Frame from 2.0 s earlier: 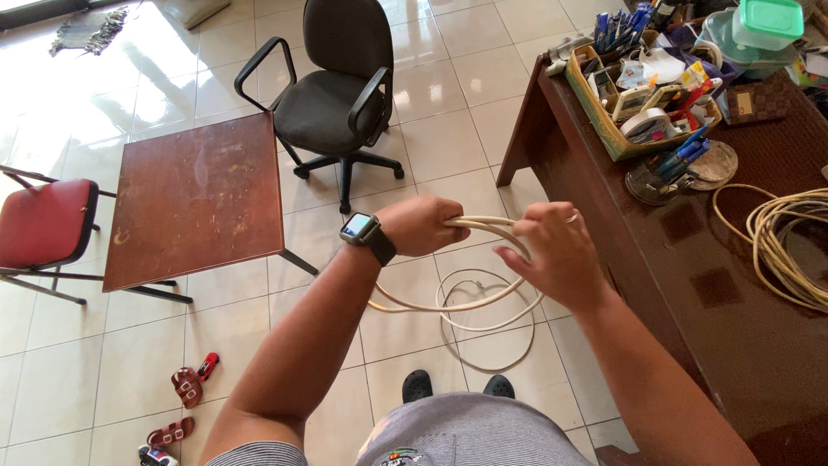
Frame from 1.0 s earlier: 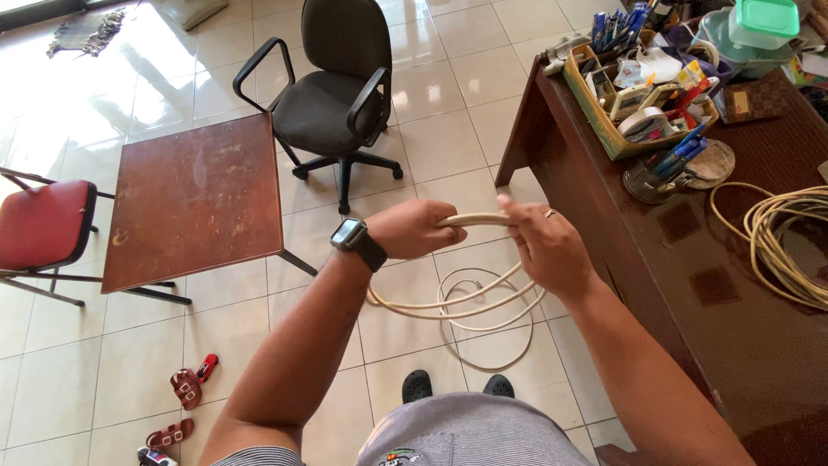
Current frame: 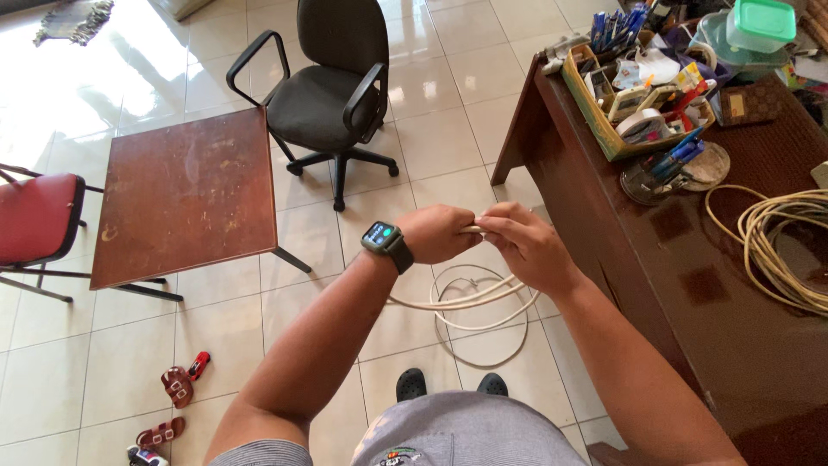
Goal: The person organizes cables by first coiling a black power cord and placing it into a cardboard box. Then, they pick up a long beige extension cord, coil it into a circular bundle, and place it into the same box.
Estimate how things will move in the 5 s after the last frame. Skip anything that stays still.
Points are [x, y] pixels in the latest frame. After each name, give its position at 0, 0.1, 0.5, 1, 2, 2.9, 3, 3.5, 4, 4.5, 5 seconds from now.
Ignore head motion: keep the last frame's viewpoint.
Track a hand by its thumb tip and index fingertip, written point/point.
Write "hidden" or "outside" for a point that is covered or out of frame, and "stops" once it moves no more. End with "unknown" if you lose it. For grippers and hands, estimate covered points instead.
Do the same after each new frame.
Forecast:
long beige cable: [474, 287] [473, 286] [476, 291] [474, 274] [460, 244] [449, 278] [451, 275] [444, 270] [458, 279] [458, 272] [423, 286]
left hand: [479, 237]/[469, 234] [478, 238]/[464, 234] [476, 236]/[465, 228] [446, 229]/[439, 191] [410, 263]/[399, 283] [385, 318]/[370, 326] [392, 312]/[379, 322] [375, 321]/[348, 329] [438, 304]/[427, 303] [446, 247]/[435, 214] [409, 276]/[411, 278]
right hand: [485, 236]/[481, 220] [492, 239]/[490, 223] [493, 252]/[501, 257] [482, 245]/[477, 257] [472, 333]/[464, 334] [505, 243]/[489, 226] [502, 239]/[491, 233] [521, 227]/[524, 206] [495, 235]/[464, 235] [462, 255]/[459, 266] [451, 325]/[450, 328]

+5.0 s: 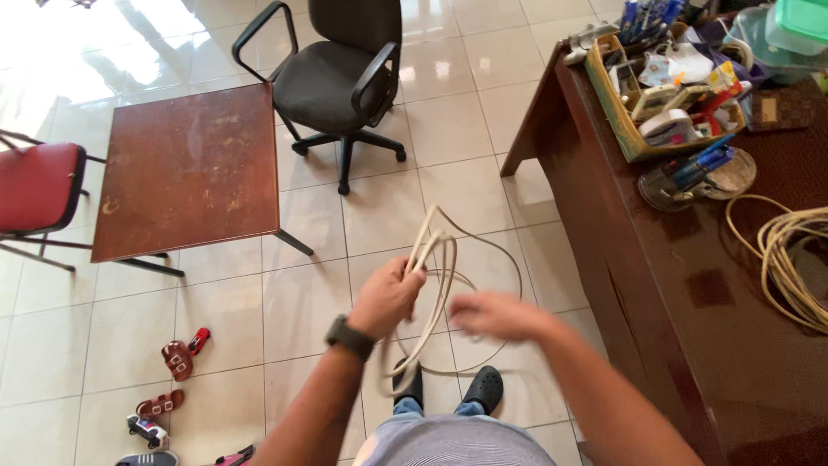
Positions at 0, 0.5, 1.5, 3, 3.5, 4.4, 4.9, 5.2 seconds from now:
long beige cable: [433, 285] [396, 288] [433, 183] [488, 253] [481, 262] [504, 191] [487, 220] [470, 220]
left hand: [420, 273]/[421, 275] [317, 328]/[324, 324] [389, 204]/[400, 210] [455, 299]/[468, 287] [433, 269]/[434, 272] [475, 207]/[465, 215] [469, 220]/[451, 219] [453, 217]/[443, 221]
right hand: [459, 323]/[458, 325] [477, 255]/[482, 256] [544, 236]/[492, 228] [490, 255]/[480, 260] [539, 220]/[535, 227] [453, 265]/[446, 251] [451, 297]/[454, 295] [483, 275]/[482, 278]

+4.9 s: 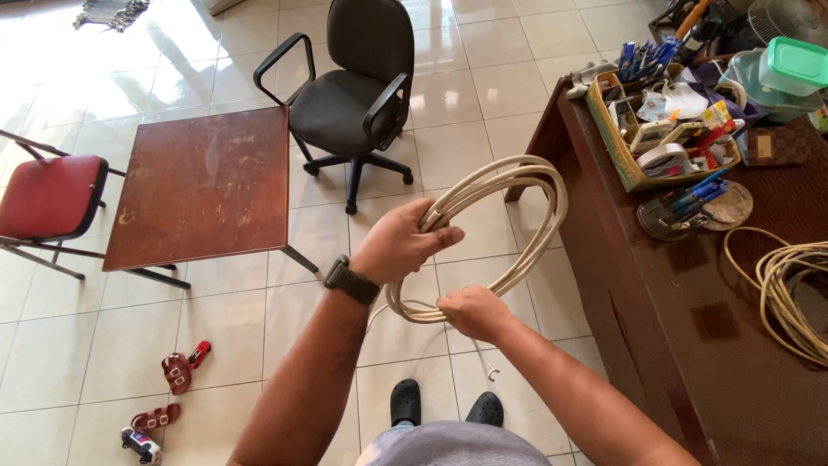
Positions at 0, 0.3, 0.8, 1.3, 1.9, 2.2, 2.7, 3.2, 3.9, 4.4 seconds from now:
long beige cable: [481, 237] [466, 237] [476, 252] [484, 227] [517, 202] [410, 236] [446, 268] [439, 268] [490, 266] [480, 265]
left hand: [462, 234]/[446, 233] [446, 231]/[437, 235] [453, 260]/[460, 248] [475, 236]/[469, 234] [492, 237]/[493, 227] [329, 270]/[330, 265] [389, 301]/[377, 297] [428, 342]/[413, 336] [501, 318]/[505, 318] [489, 252]/[508, 260]
right hand: [448, 312]/[450, 310] [479, 291]/[479, 295] [467, 308]/[482, 312] [465, 306]/[466, 287] [436, 324]/[426, 328] [477, 323]/[475, 324] [499, 263]/[484, 264] [541, 218]/[518, 205] [506, 274]/[518, 233] [465, 337]/[501, 289]

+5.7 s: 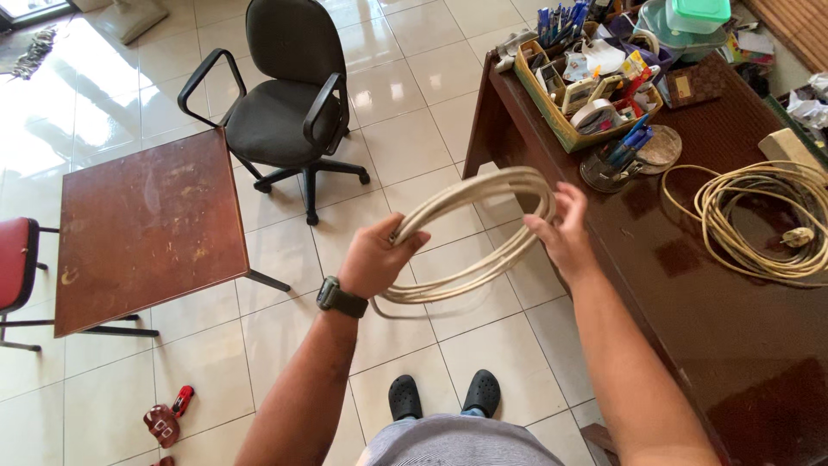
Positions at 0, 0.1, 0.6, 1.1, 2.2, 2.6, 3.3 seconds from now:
long beige cable: [468, 239] [464, 228] [468, 202] [451, 226] [519, 288] [662, 328] outside
left hand: [426, 237]/[414, 241] [424, 232]/[412, 237] [379, 217]/[372, 224] [355, 227]/[353, 232] [470, 217]/[464, 220] [614, 235]/[598, 226] outside
right hand: [529, 220]/[563, 191] [531, 239]/[568, 219] [494, 276]/[490, 275] [567, 217]/[540, 208] [637, 351]/[618, 328] [795, 421]/[794, 405] outside

